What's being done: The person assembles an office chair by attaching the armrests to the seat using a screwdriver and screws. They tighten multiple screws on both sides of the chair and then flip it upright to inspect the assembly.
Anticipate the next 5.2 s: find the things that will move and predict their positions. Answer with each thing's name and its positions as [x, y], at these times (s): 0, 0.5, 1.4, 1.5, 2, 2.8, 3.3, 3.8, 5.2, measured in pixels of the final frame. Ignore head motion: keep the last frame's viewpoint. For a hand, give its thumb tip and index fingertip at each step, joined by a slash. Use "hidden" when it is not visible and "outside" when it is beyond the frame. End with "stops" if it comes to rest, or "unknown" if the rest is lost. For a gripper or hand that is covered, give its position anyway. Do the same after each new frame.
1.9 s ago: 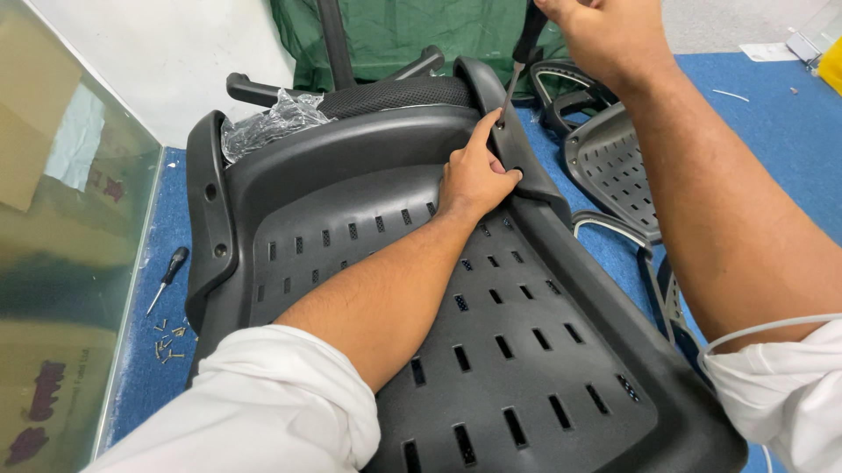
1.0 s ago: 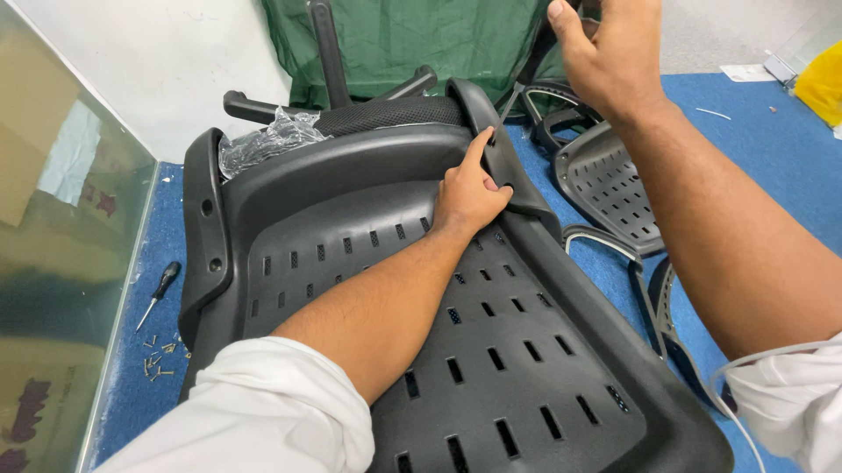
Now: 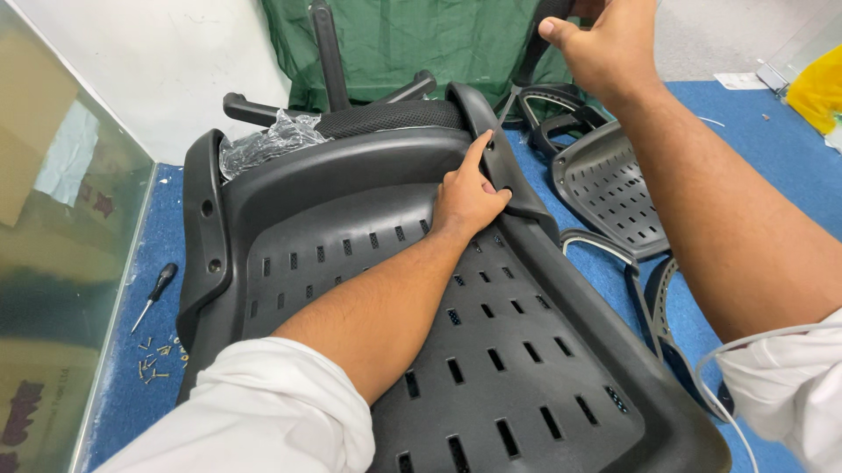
large black-handled screwdriver: [524, 75] [526, 73] [522, 70] [521, 71] [524, 70] [511, 76] stops
right hand: [546, 30]/[561, 2] [544, 23]/[560, 7] [538, 26]/outside [534, 31]/outside [528, 22]/outside [521, 32]/[513, 7] [509, 25]/[520, 2] [512, 38]/[508, 4] [503, 28]/[529, 22]

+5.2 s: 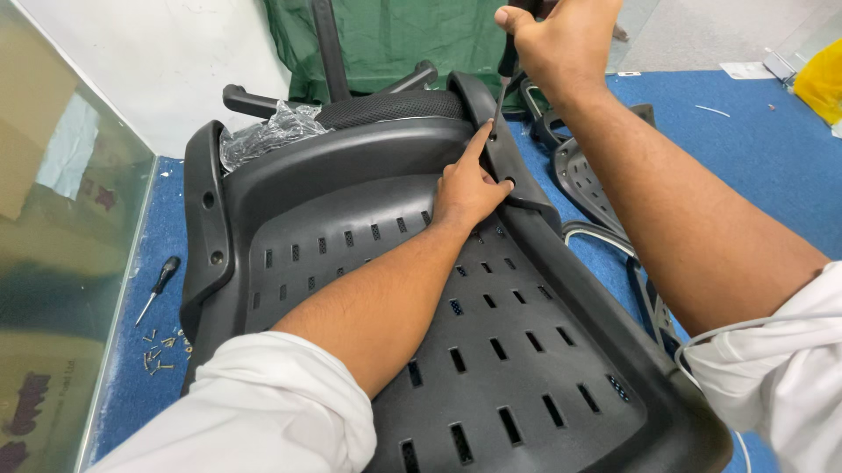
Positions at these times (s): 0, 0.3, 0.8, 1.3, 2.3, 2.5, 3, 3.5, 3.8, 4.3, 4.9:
right hand: [503, 14]/[529, 8] [518, 15]/outside [522, 16]/[533, 2] [536, 11]/outside [518, 21]/outside [524, 15]/outside [518, 10]/outside [518, 8]/outside [514, 25]/outside [503, 15]/outside [518, 19]/outside

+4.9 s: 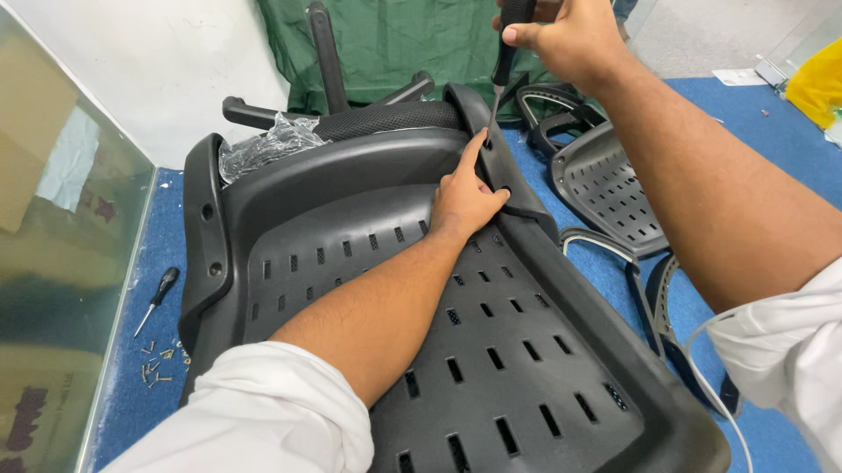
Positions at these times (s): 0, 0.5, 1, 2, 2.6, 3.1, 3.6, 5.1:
left hand: [505, 195]/[481, 127] [505, 194]/[481, 126] [505, 192]/[482, 124] [505, 116]/[482, 75] [531, 53]/[501, 52] [529, 64]/[509, 48] [528, 75]/[521, 45] [530, 79]/[512, 67]
right hand: [509, 33]/[509, 5] [494, 23]/outside [490, 33]/outside [521, 35]/[542, 32] unknown

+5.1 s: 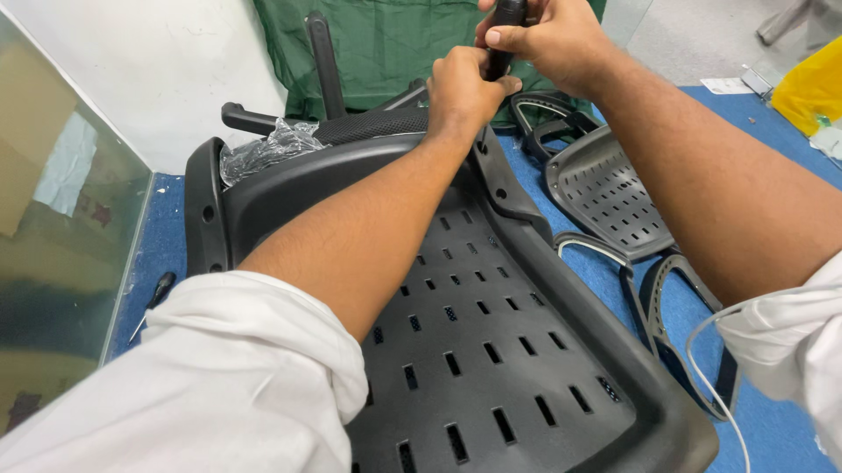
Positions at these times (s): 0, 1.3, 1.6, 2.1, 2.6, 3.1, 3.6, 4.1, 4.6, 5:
left hand: [518, 83]/[501, 72] [514, 87]/[510, 72] [518, 92]/[508, 76] [517, 89]/[500, 76] [513, 87]/[496, 73] [520, 88]/[495, 76] [519, 91]/[504, 72] [522, 94]/[499, 84] [513, 93]/[503, 77] [509, 86]/[486, 81]
right hand: [493, 37]/[489, 8] [507, 18]/outside [509, 32]/outside [506, 31]/[515, 13] [504, 28]/[515, 6] [499, 25]/[507, 5] [509, 33]/[512, 6] [505, 46]/[500, 14] [494, 36]/[503, 1] [489, 38]/outside

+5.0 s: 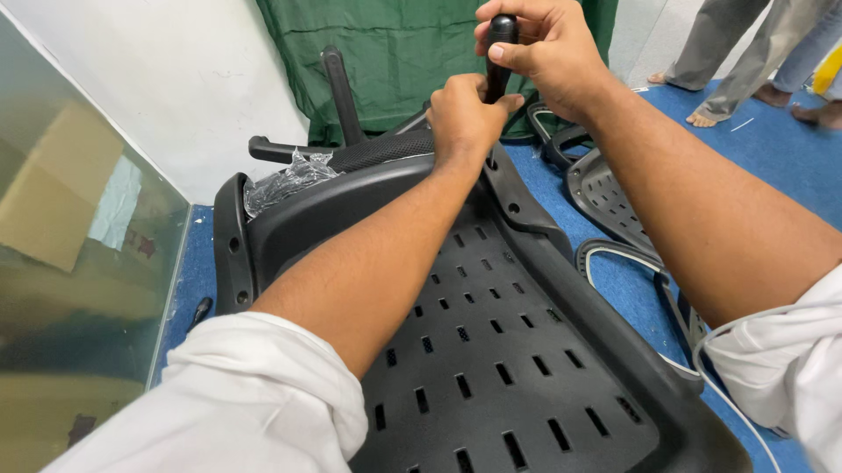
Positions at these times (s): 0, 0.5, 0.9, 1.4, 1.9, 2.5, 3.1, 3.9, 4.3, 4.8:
large black-handled screwdriver: [495, 89] [504, 89] [504, 86] [505, 91] [506, 86] [512, 96] [526, 96] [524, 96] [515, 97] [516, 93]
left hand: [518, 101]/[496, 97] [519, 101]/[510, 88] [521, 106]/[501, 94] [516, 114]/[515, 98] [523, 104]/[508, 86] [523, 108]/[525, 95] [535, 110]/[535, 95] [531, 113]/[526, 87] [520, 113]/[525, 94] [524, 112]/[521, 90]
right hand: [495, 58]/[484, 21] [501, 49]/[502, 12] [507, 54]/[502, 9] [500, 54]/[508, 16] [505, 50]/[507, 35] [524, 57]/[522, 44] [534, 56]/[559, 52] [528, 49]/[546, 52] [536, 48]/[542, 52] [519, 49]/[539, 49]

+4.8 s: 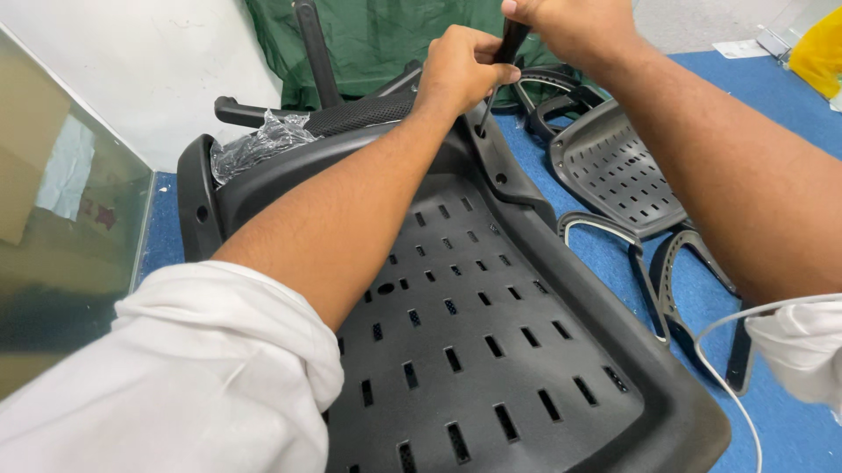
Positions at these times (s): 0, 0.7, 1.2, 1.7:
left hand: [513, 78]/[509, 55] [512, 75]/[503, 55] [501, 77]/[500, 71] [500, 73]/[496, 63]
right hand: [508, 8]/[529, 9] [510, 19]/outside [485, 20]/[505, 10] [491, 25]/[499, 18]

